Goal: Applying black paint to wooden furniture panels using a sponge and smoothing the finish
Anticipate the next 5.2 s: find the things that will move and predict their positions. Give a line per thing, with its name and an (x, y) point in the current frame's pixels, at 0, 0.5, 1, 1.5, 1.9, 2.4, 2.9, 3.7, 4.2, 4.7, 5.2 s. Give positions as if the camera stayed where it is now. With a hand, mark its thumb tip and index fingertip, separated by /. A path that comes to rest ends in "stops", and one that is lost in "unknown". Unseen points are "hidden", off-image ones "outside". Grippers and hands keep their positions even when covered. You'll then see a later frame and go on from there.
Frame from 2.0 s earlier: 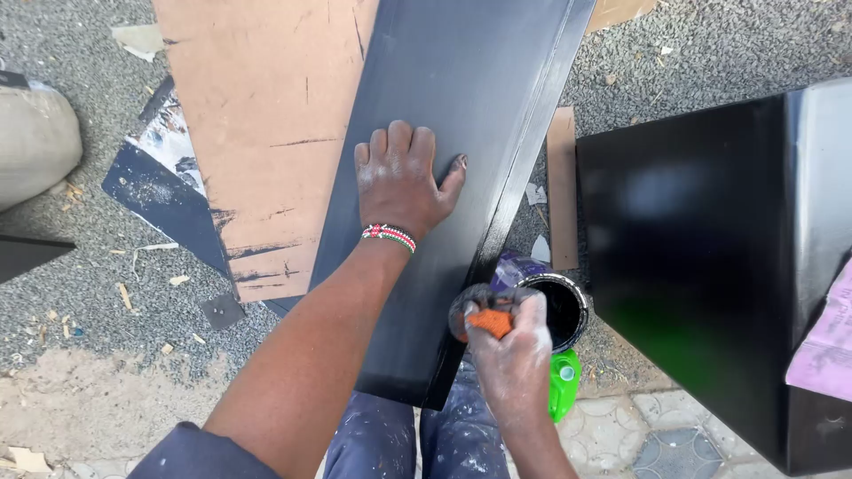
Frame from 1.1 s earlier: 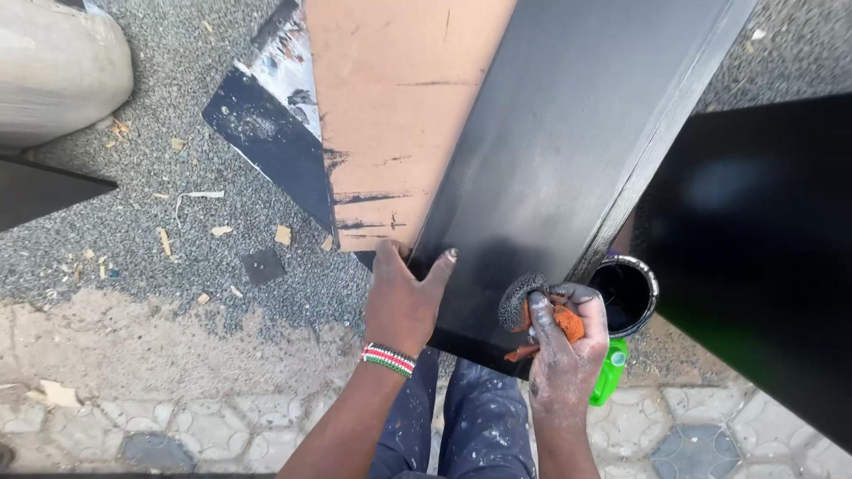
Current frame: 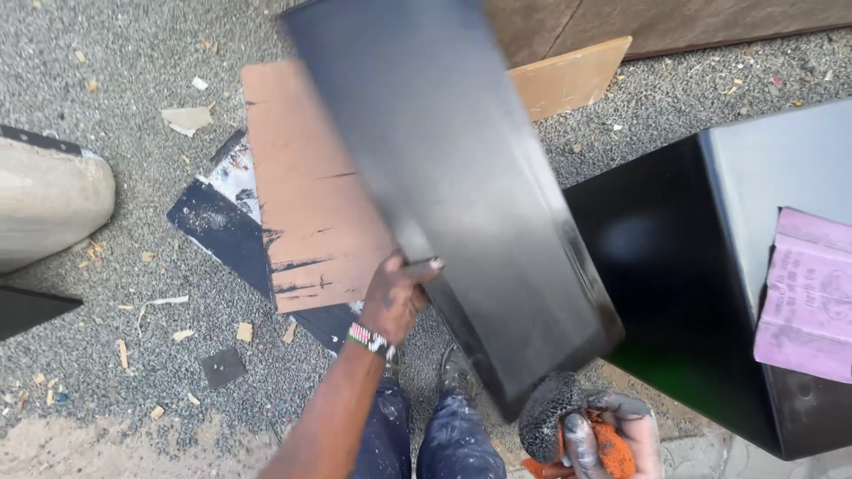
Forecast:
long black wooden panel: (450, 193) (365, 233) (419, 228) (435, 195) stops
paint sponge with orange cloth: (570, 426) (577, 437) (583, 429) (551, 346) (533, 339) (530, 344) (528, 346) (544, 382) (543, 372) (512, 373) (508, 415)
left hand: (440, 261)/(425, 268) (415, 284)/(411, 270) (490, 234)/(502, 225) (507, 317)/(506, 308) (502, 345)/(496, 338) (501, 338)/(503, 340) (500, 341)/(504, 342) (473, 361)/(471, 370) (524, 326)/(489, 326) (474, 165)/(454, 139) (485, 163)/(461, 142)
right hand: (580, 421)/(598, 402) (581, 425)/(585, 412) (587, 419)/(595, 404) (551, 351)/(556, 338) (532, 338)/(535, 333) (532, 348)/(527, 339) (528, 343)/(525, 337) (570, 352)/(558, 349) (562, 388)/(553, 346) (512, 378)/(510, 369) (515, 407)/(488, 410)

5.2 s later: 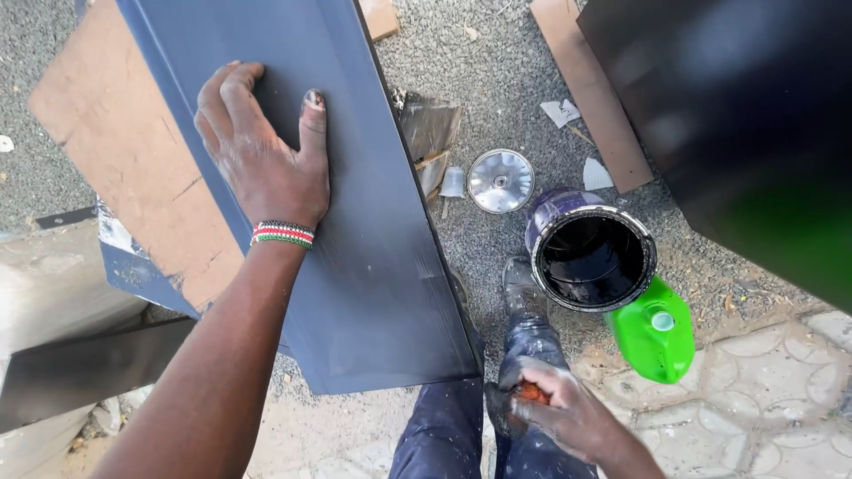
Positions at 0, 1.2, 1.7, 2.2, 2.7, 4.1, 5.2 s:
paint sponge with orange cloth: (514, 402) (479, 254) outside (462, 67) (439, 17) (480, 245) (483, 417)
left hand: (310, 92)/(264, 73) (308, 55)/(280, 90) (337, 70)/(295, 94) (320, 58)/(293, 102) (323, 53)/(292, 100) (297, 37)/(277, 79) (320, 75)/(312, 92)
right hand: (510, 401)/(495, 390) (480, 258)/(481, 259) outside (461, 69)/(462, 74) (456, 5)/(444, 11) (482, 236)/(456, 221) (489, 449)/(467, 424)

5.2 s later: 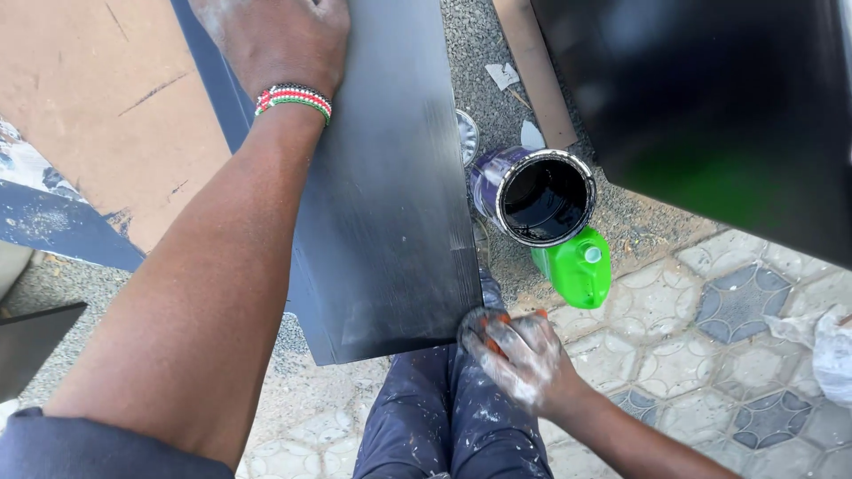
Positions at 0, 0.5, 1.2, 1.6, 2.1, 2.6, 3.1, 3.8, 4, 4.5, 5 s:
long black wooden panel: (366, 140) (366, 140) (366, 140) (366, 140) (366, 140) (366, 140) (408, 72) (402, 94) (372, 102) (333, 236) (333, 236)
paint sponge with orange cloth: (485, 330) (442, 0) outside outside (515, 175) (428, 273) (407, 291) (417, 306) (423, 311) (544, 250) (545, 187)
left hand: outside/(307, 5) outside outside outside outside (297, 197)/(235, 218) (317, 274)/(301, 315) (326, 300)/(319, 264) (255, 296)/(253, 258) (394, 350)/(407, 377) (492, 291)/(479, 255)
right hand: (492, 356)/(471, 338) (450, 2)/(431, 7) outside outside (530, 159)/(508, 146) (437, 263)/(438, 244) (412, 280)/(420, 262) (425, 304)/(430, 269) (434, 308)/(435, 273) (548, 242)/(551, 242) (542, 190)/(542, 185)

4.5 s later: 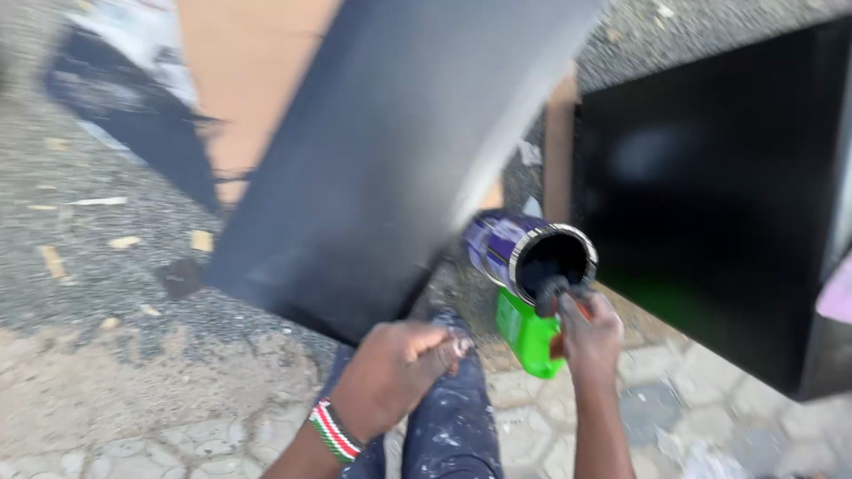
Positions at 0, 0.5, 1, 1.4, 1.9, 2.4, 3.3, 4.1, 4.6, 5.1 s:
paint sponge with orange cloth: (555, 303) (544, 253) (547, 277) (541, 292) (541, 281) (563, 313) (536, 291) (519, 283) (496, 271) (500, 263)
left hand: (464, 344)/(451, 377) (497, 326)/(488, 291) (515, 308)/(501, 284) (520, 307)/(506, 278) (503, 295)/(504, 280) (494, 284)/(501, 283) (509, 294)/(515, 302) (531, 282)/(546, 272) (497, 260)/(505, 278) (504, 261)/(512, 266)
right hand: (563, 297)/(561, 299) (541, 255)/(540, 251) (557, 267)/(554, 264) (546, 286)/(537, 278) (542, 278)/(549, 271) (567, 300)/(557, 292) (534, 295)/(550, 287) (535, 300)/(547, 285) (509, 296)/(511, 315) (502, 286)/(514, 305)

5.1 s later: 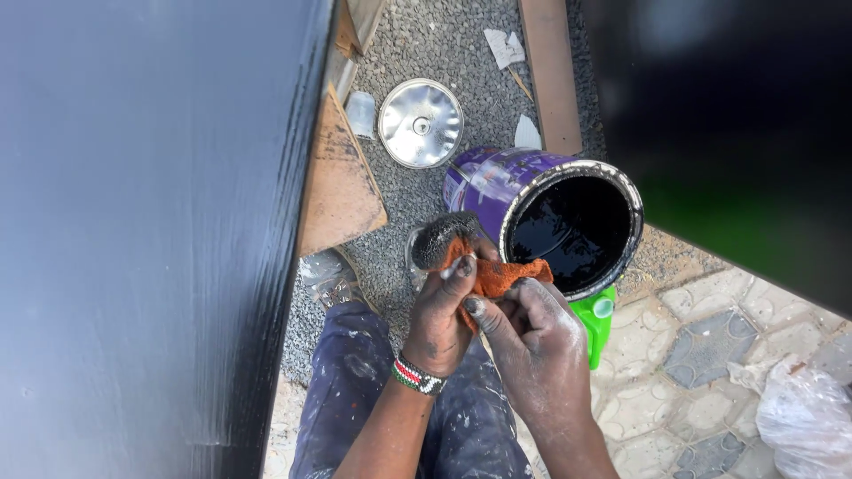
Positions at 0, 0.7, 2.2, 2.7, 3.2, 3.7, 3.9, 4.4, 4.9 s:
paint sponge with orange cloth: (466, 258) (548, 322) (555, 204) (568, 247) (571, 263) (571, 262) (556, 256) (682, 225) hidden
left hand: (469, 259)/(489, 259) (546, 326)/(576, 310) (483, 257)/(486, 257) (502, 256)/(508, 267) (502, 252)/(505, 269) (500, 249)/(503, 267) (501, 249)/(504, 266) (571, 278)/(545, 316) unknown
right hand: (477, 299)/(504, 328) (586, 322)/(554, 317) (560, 208)/(552, 192) (575, 240)/(567, 221) (562, 247)/(550, 249) (555, 241)/(550, 250) (553, 236)/(556, 246) (715, 205)/(648, 191) unknown

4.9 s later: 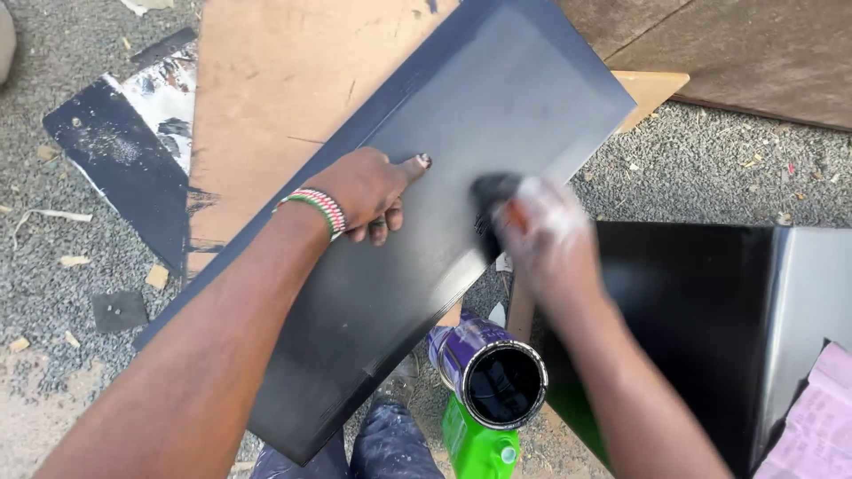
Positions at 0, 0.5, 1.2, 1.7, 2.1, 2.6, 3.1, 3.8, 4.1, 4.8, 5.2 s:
paint sponge with orange cloth: (499, 202) (601, 107) (514, 214) (482, 237) (454, 256) (469, 229) (350, 337) (369, 305) outside (491, 374) (483, 383)
left hand: (429, 160)/(390, 227) (418, 145)/(397, 208) (419, 127)/(390, 200) (395, 122)/(389, 200) (394, 127)/(398, 197) (390, 120)/(392, 193) (387, 118)/(389, 179) (383, 120)/(381, 185) (391, 174)/(370, 255) (457, 438)/(445, 418) (451, 430)/(443, 413)
right hand: (498, 209)/(487, 186) (614, 106)/(619, 99) (544, 224)/(538, 228) outside (463, 276)/(462, 254) (483, 236)/(485, 246) (358, 369)/(339, 330) (378, 328)/(378, 324) outside (487, 374)/(493, 362) (484, 389)/(491, 377)

